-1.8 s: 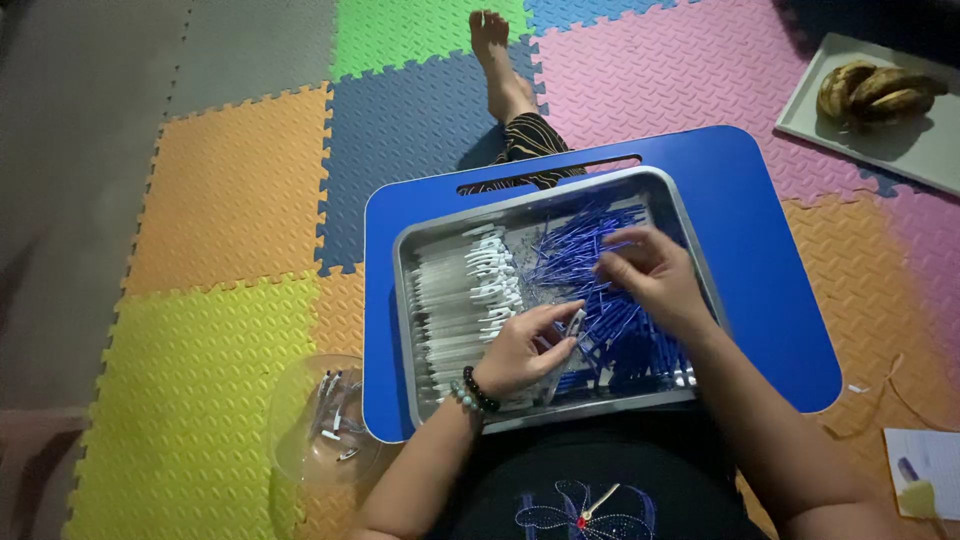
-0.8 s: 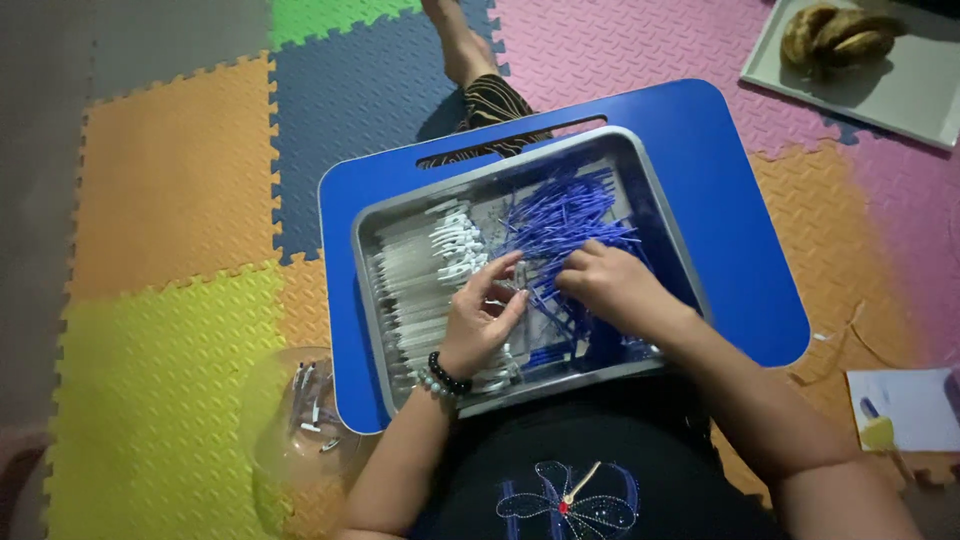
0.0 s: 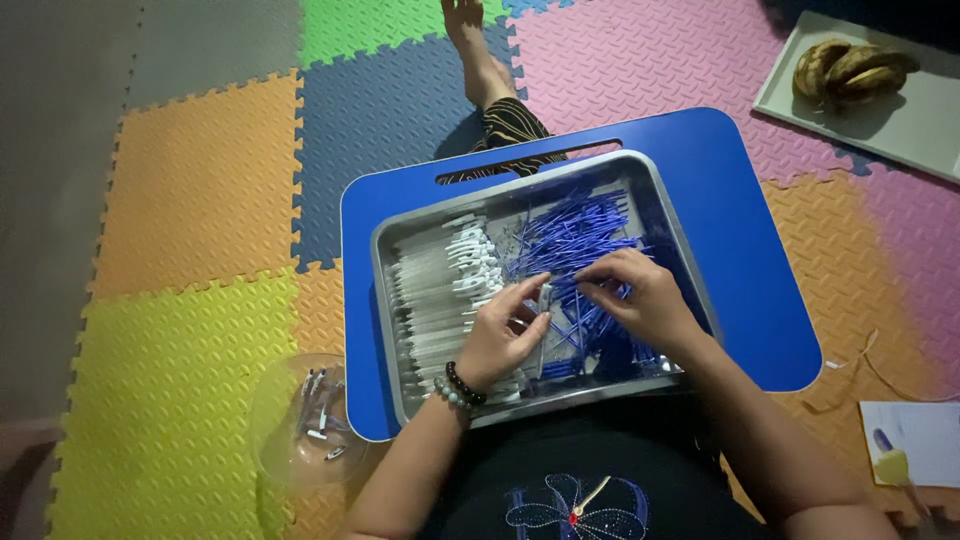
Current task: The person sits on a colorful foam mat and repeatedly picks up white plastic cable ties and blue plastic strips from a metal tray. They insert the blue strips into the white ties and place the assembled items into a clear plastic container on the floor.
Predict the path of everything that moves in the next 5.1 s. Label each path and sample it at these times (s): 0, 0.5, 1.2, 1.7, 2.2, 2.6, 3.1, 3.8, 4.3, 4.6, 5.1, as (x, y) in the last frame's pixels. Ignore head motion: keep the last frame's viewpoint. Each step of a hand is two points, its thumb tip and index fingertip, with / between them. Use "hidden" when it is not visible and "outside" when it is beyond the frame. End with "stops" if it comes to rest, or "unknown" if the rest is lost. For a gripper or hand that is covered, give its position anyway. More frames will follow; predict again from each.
clear pen barrel with white clip: (543, 310) (551, 317) (557, 319) (553, 315) (564, 301) (565, 301) (567, 302) (566, 303) (563, 301) stops
short blue pen plunger: (566, 279) (567, 276) (568, 284) (564, 270) (585, 260) stops
left hand: (548, 317)/(549, 275) (555, 326)/(559, 284) (562, 336)/(563, 300) (558, 324)/(557, 301) (561, 331)/(566, 307) (563, 330)/(568, 306) (563, 325)/(569, 306) (562, 327)/(570, 307) (561, 324)/(566, 303) (560, 324)/(565, 303) (557, 318)/(561, 299)
right hand: (584, 291)/(580, 281) (587, 256)/(580, 248) (565, 277)/(568, 258) (564, 286)/(560, 241) (583, 258)/(587, 226) (587, 252)/(586, 231) (598, 242)/(592, 239) (595, 247)/(590, 248) (598, 244)/(592, 245) (598, 241)/(589, 240) (590, 253)/(581, 249)

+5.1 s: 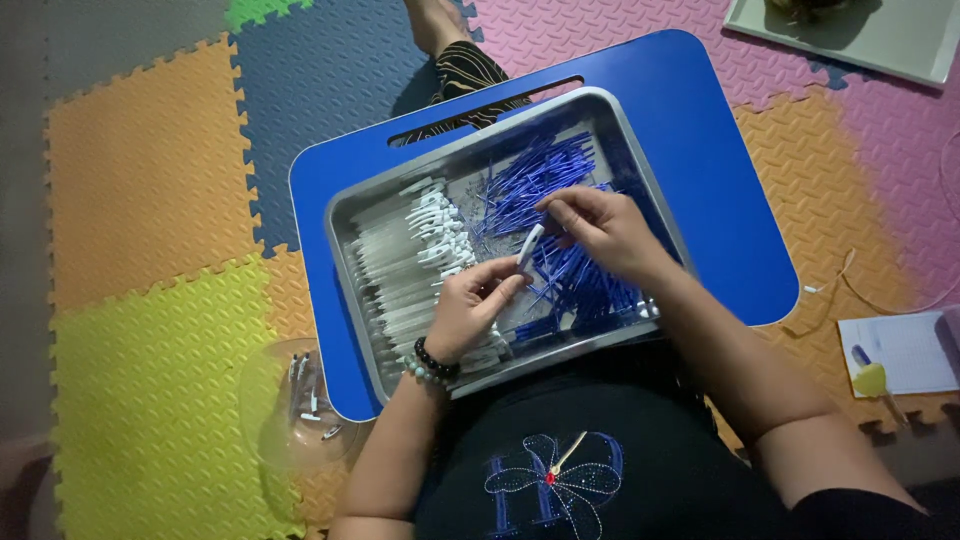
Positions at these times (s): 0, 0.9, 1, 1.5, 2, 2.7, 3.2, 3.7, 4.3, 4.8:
clear pen barrel with white clip: (525, 258) (530, 267) (530, 267) (385, 345) (283, 400) (306, 423) stops
clear pen barrel with white clip: hidden hidden hidden hidden hidden hidden (455, 244) (528, 287) (534, 286) (526, 282)
left hand: (525, 279)/(528, 258) (523, 285)/(532, 269) (523, 284)/(533, 270) (395, 286)/(398, 259) (281, 401)/(269, 414) (430, 270)/(434, 250) (470, 257)/(463, 209) (532, 287)/(529, 245) (535, 289)/(537, 254) (530, 287)/(527, 241)
right hand: (553, 205)/(542, 202) (560, 229)/(564, 245) (561, 234)/(561, 246) (538, 263)/(534, 252) (526, 311)/(534, 313) (527, 314)/(537, 310) (542, 300)/(529, 291) (543, 238)/(544, 217) (538, 252)/(542, 235) (545, 237)/(549, 222)

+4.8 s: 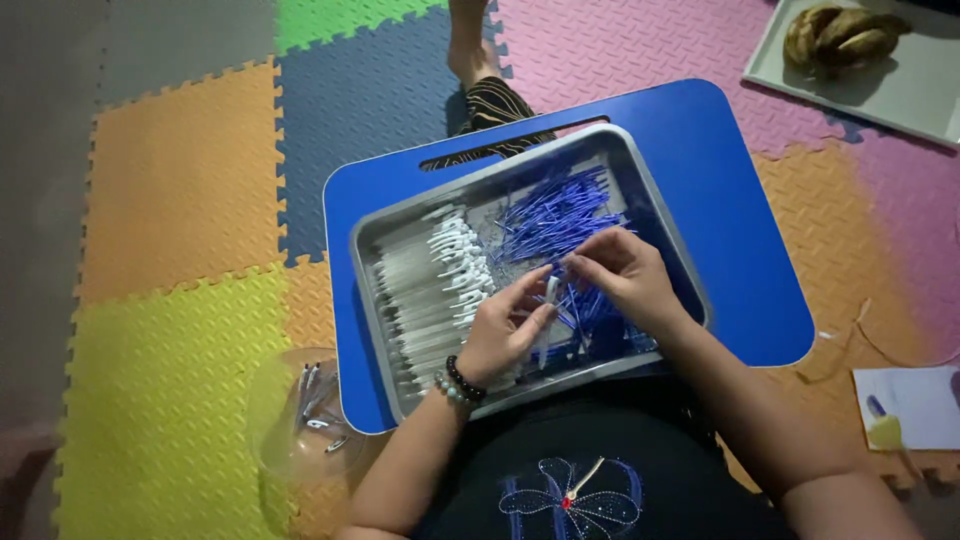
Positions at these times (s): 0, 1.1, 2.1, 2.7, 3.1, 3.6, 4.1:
left hand: (552, 310)/(551, 266) (560, 313)/(561, 279) (560, 318)/(562, 284) (555, 315)/(558, 281) (558, 317)/(560, 273) (548, 304)/(545, 261) (531, 291)/(523, 246)
right hand: (569, 263)/(574, 248) (568, 266)/(574, 254) (568, 278)/(570, 261) (568, 290)/(560, 277) (586, 307)/(570, 285) (611, 301)/(615, 302) (614, 281)/(619, 273)

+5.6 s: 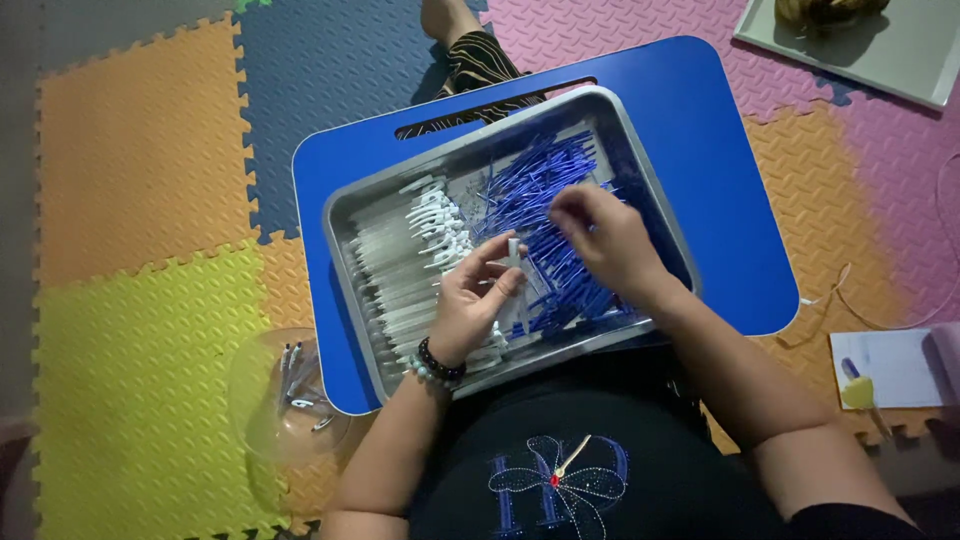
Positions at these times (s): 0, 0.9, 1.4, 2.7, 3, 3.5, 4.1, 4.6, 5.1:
clear pen barrel with white clip: (516, 270) (529, 278) (517, 267) (539, 283) (537, 280) (537, 266) (540, 256) (543, 257) (453, 322)
thin blue ink refill: (552, 219) (538, 235) hidden hidden hidden hidden hidden hidden hidden
short blue pen plunger: hidden hidden hidden (548, 249) (545, 224) (547, 224) hidden hidden hidden
left hand: (520, 272)/(510, 231) (539, 284)/(535, 245) (520, 270)/(515, 232) (542, 289)/(547, 254) (538, 289)/(540, 255) (534, 274)/(544, 251) (525, 277)/(533, 259) (527, 280)/(537, 263) (358, 290)/(356, 267)
right hand: (554, 218)/(552, 207) (543, 255)/(540, 241) (571, 298)/(567, 287) (560, 244)/(555, 239) (553, 220)/(548, 205) (549, 218)/(545, 208) (556, 209)/(554, 212) (559, 214)/(550, 213) (541, 254)/(544, 248)

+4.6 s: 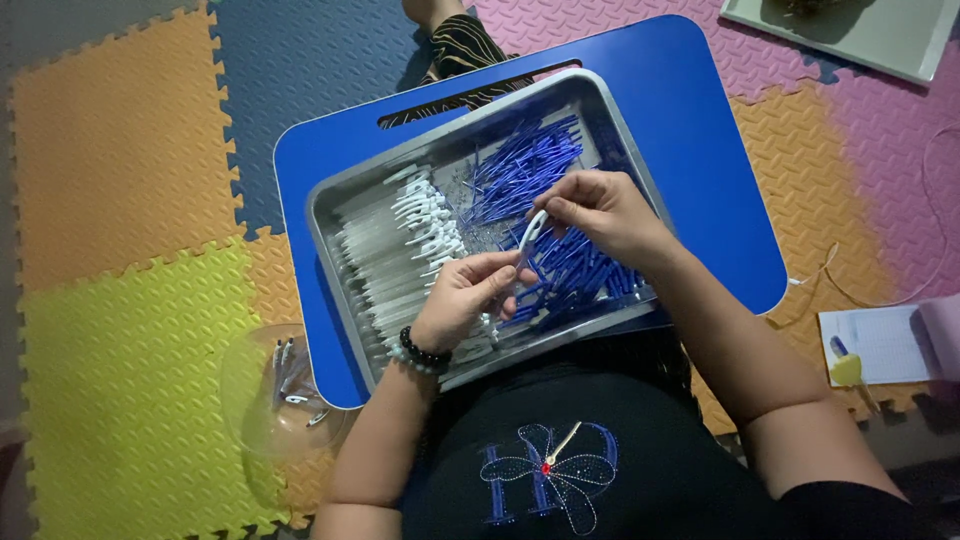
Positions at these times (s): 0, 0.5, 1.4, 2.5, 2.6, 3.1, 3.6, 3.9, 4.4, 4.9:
clear pen barrel with white clip: (526, 246) (439, 313) (300, 419) stops
left hand: (514, 270)/(524, 252) (341, 285)/(339, 261) (415, 344)/(432, 320) (496, 279)/(488, 238) (501, 283)/(496, 241) (513, 290)/(512, 250) (509, 294)/(515, 252) (513, 292)/(515, 250) (502, 282)/(492, 227) (495, 279)/(480, 222)
right hand: (544, 202)/(535, 200) (527, 243)/(531, 237) (519, 295)/(529, 295) (528, 261)/(525, 255) (528, 236)/(529, 213) (516, 238)/(519, 220) (517, 240)/(513, 222) (525, 244)/(515, 226) (592, 208)/(585, 206) (587, 224)/(586, 220)

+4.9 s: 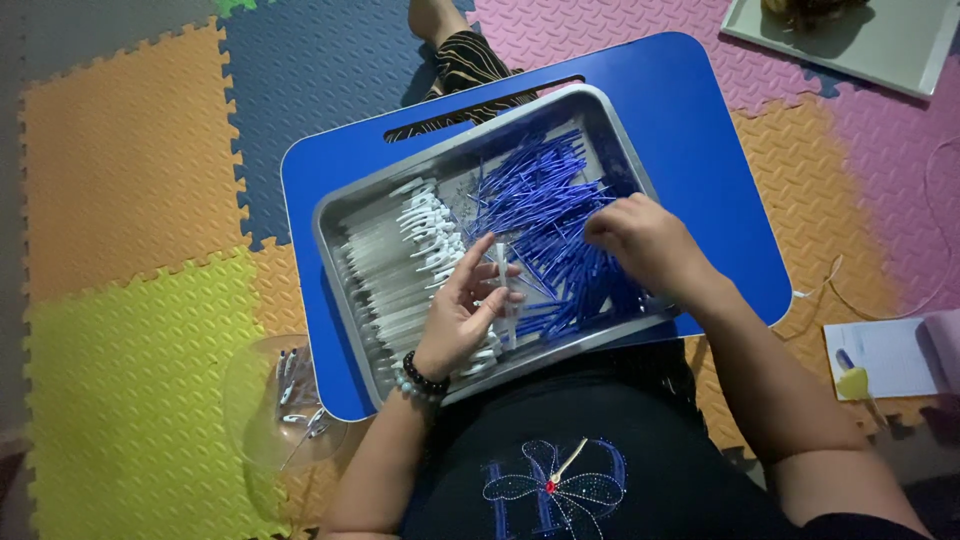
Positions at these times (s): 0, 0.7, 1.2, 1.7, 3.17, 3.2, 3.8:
thin blue ink refill: hidden (531, 217) (527, 237) (521, 251) hidden hidden hidden
left hand: (500, 292)/(485, 234) (510, 298)/(505, 250) (504, 293)/(493, 240) (514, 307)/(515, 255) (503, 294)/(505, 254) (503, 294)/(505, 254) (507, 297)/(515, 262)
right hand: (591, 237)/(590, 233) (541, 224)/(534, 201) (562, 235)/(555, 232) (539, 209)/(527, 221) (539, 248)/(535, 240) (538, 249)/(535, 242) (539, 241)/(533, 208)

